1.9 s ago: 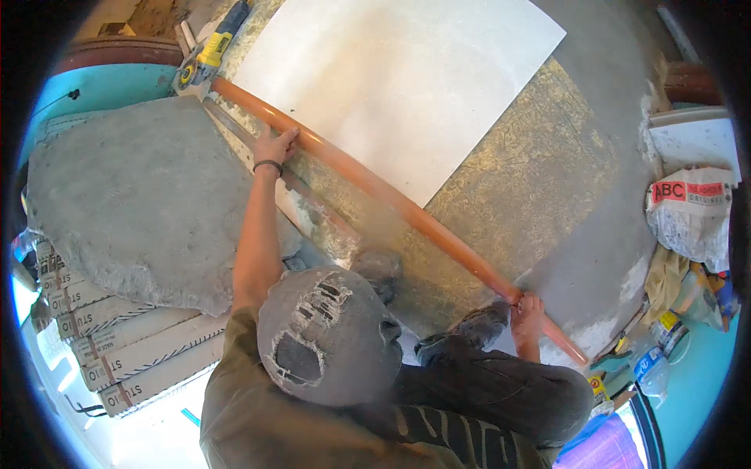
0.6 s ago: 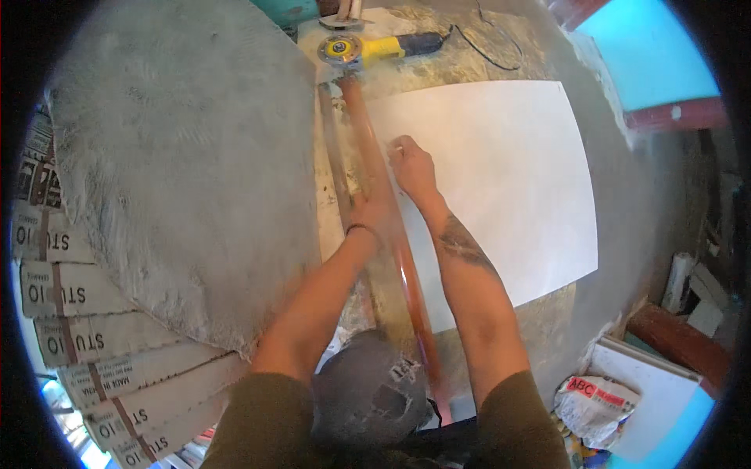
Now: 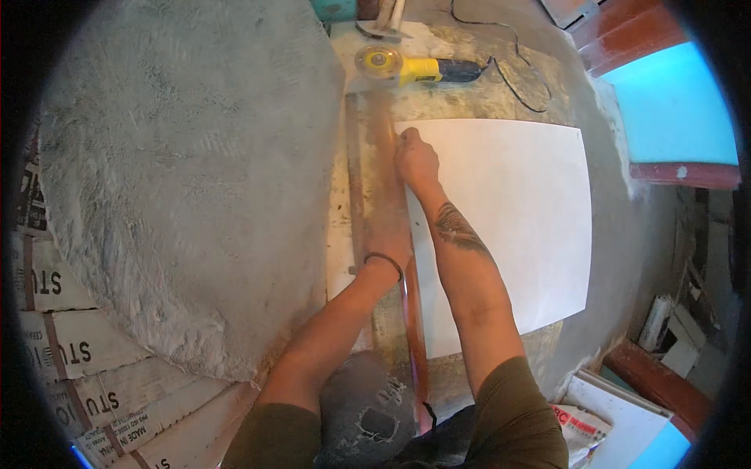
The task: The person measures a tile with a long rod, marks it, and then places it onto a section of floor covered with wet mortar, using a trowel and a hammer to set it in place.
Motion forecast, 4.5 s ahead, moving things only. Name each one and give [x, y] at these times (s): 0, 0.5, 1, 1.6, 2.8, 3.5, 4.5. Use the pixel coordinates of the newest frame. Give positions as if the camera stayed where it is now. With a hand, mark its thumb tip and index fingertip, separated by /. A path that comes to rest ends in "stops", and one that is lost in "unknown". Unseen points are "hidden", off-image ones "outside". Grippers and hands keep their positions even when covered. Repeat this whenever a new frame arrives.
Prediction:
long orange pipe: [410, 281] [412, 284] [401, 291] [403, 299] [410, 283] [408, 298] [412, 342]
small pencil: [401, 136] [411, 214] [419, 291] [447, 342] hidden hidden hidden
left hand: [407, 247]/[398, 209] [405, 237]/[401, 205] [389, 228]/[382, 199] [396, 236]/[390, 201] [410, 247]/[398, 208] [400, 235]/[395, 200] [423, 320]/[416, 316]
right hand: [400, 139]/[406, 135] [412, 181]/[419, 181] [419, 298]/[422, 297] [447, 348]/[447, 339] [404, 138]/[409, 137] [420, 333]/[428, 327] [430, 448]/[428, 443]

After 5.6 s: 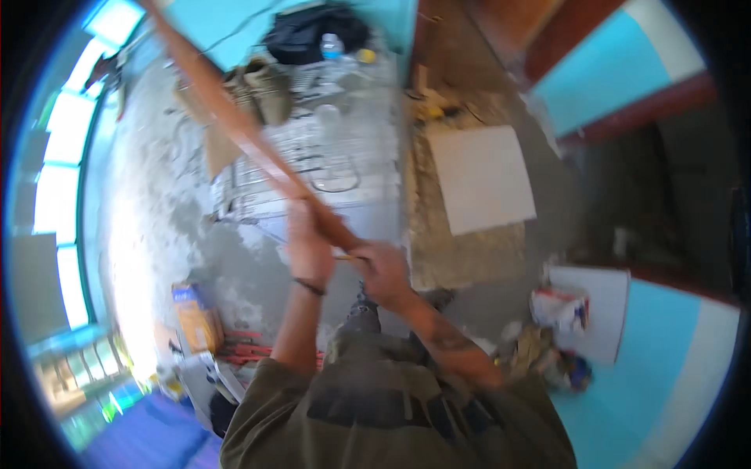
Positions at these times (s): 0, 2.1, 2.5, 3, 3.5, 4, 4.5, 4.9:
long orange pipe: [264, 158] [168, 55] [178, 57] [179, 65] stops
left hand: [296, 204]/[312, 193] [199, 86]/[200, 87] [205, 79]/[204, 78] [293, 253]/[302, 249] [353, 231]/[354, 224] [318, 163]/[312, 163] [312, 165]/[294, 170] [404, 268]/[384, 269]
right hand: [356, 259]/[358, 250] [318, 330]/[323, 332] [323, 367]/[324, 369] [357, 337]/[365, 335] [389, 282]/[404, 271] [460, 406]/[458, 412] [534, 324]/[535, 319] [555, 240]/[553, 238]

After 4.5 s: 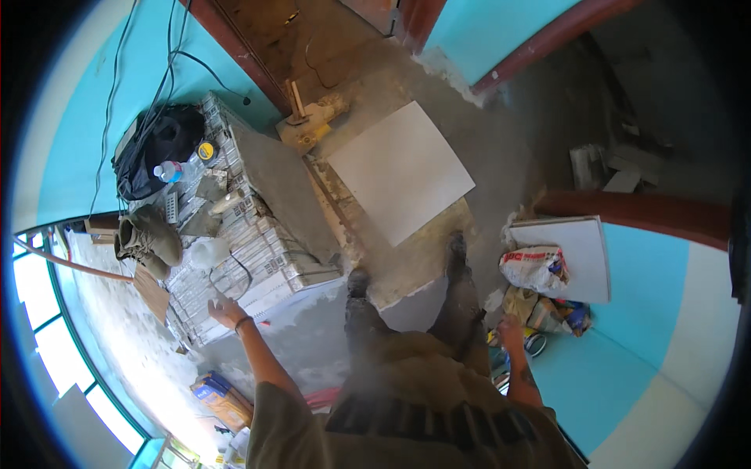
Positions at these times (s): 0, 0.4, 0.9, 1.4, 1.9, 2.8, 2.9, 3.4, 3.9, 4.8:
large white square tile: [401, 171] [401, 171] [401, 171] [401, 171] [398, 182] [440, 191] [445, 197] [440, 180] [402, 180] [375, 199]
left hand: [218, 290]/[210, 298] [339, 343]/[325, 346] [389, 279]/[379, 279] [450, 212]/[450, 221] [461, 191]/[467, 198] [425, 279]/[427, 285] [406, 275]/[405, 282] [361, 150]/[348, 157] [353, 122]/[337, 127] [363, 229]/[362, 238]
right hand: [497, 324]/[497, 318] [496, 226]/[494, 222] [519, 166]/[517, 159] [423, 117]/[415, 110] [410, 113]/[401, 102] [491, 121]/[496, 123] [513, 142]/[518, 148] [507, 225]/[503, 228] [455, 243]/[447, 250] [464, 196]/[465, 198]

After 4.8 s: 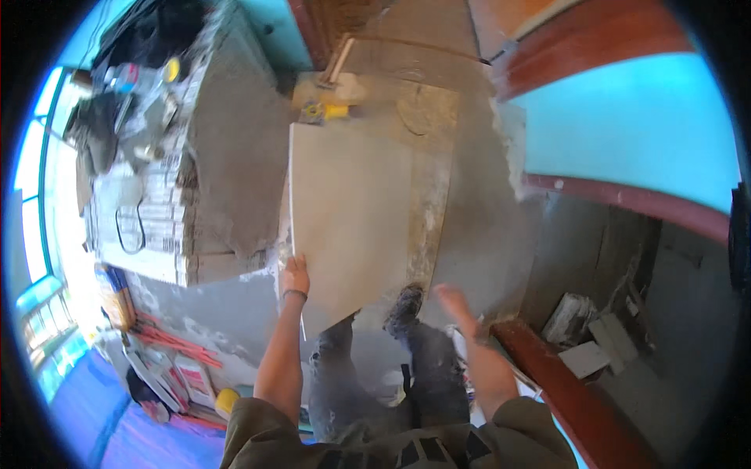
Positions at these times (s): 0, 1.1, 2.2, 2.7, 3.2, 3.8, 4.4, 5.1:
large white square tile: [346, 223] [343, 232] [362, 224] [292, 173] [269, 160] [264, 170] [277, 145] [277, 145]
yellow angle grinder: [334, 111] [427, 98] [441, 97] stops
left hand: [305, 252]/[301, 258] [282, 272]/[282, 276] [345, 275]/[338, 289] [261, 231]/[252, 247] [243, 191]/[236, 205] [221, 214]/[202, 216] [431, 47]/[388, 22] outside
right hand: [438, 286]/[438, 287] [448, 114]/[448, 99] [355, 142]/[356, 127] [278, 93]/[275, 81] [315, 87]/[320, 75] [530, 253]/[529, 252] [580, 110]/[577, 111] [512, 23]/[516, 28]

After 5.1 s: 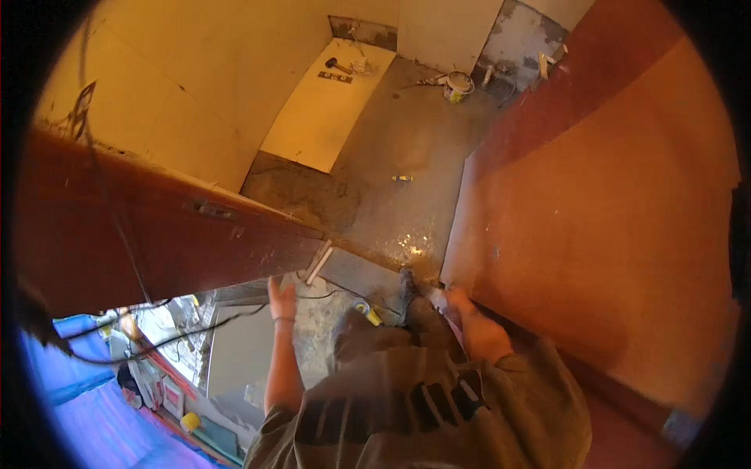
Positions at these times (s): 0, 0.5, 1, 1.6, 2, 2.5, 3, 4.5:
rubber mallet with wooden handle: [339, 66] [339, 66] [339, 66] [339, 66] [339, 66] [320, 70] [323, 74] [349, 70]
short spirit level: [334, 77] [334, 77] [334, 77] [334, 77] [334, 77] [334, 77] [334, 77] [375, 142]
left hand: [290, 285]/[271, 276] [292, 326]/[285, 335] [320, 188]/[300, 191] [374, 133]/[350, 141] [336, 108]/[321, 113] [338, 125]/[327, 126] [336, 127]/[327, 129] [363, 150]/[362, 148]
right hand: [435, 282]/[442, 281] [442, 185]/[444, 188] [465, 162]/[464, 162] [387, 58]/[389, 62] [352, 87]/[352, 87] [322, 79]/[321, 73] [325, 90]/[323, 88] [361, 69]/[360, 68]

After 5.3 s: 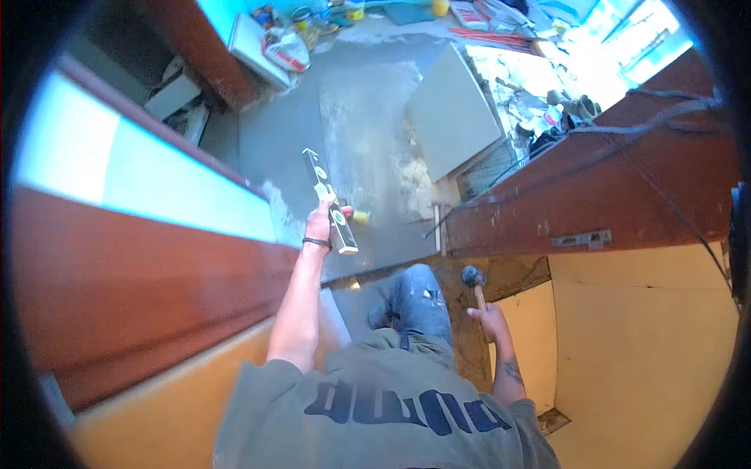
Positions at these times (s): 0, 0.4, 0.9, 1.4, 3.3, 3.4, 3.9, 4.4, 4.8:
rubber mallet with wooden handle: [478, 291] [454, 302] [397, 281] [368, 126] [523, 115] [523, 115] [523, 115] [523, 115] hidden
short spirit level: [330, 202] [378, 128] [468, 64] [484, 64] [492, 59] [492, 59] [492, 59] [492, 59] hidden
left hand: [329, 193]/[337, 198] [379, 120]/[384, 125] [466, 63]/[466, 63] [480, 61]/[481, 63] [500, 109]/[498, 104] [510, 99]/[509, 89] [522, 94]/[511, 94] [458, 136]/[461, 144] [445, 223]/[468, 224]
right hand: [469, 307]/[476, 311] [447, 306]/[452, 318] [373, 291]/[372, 297] [348, 120]/[335, 133] [360, 215]/[357, 221] [344, 235]/[341, 238] [353, 234]/[348, 239] [374, 288]/[374, 292] [349, 335]/[346, 335]

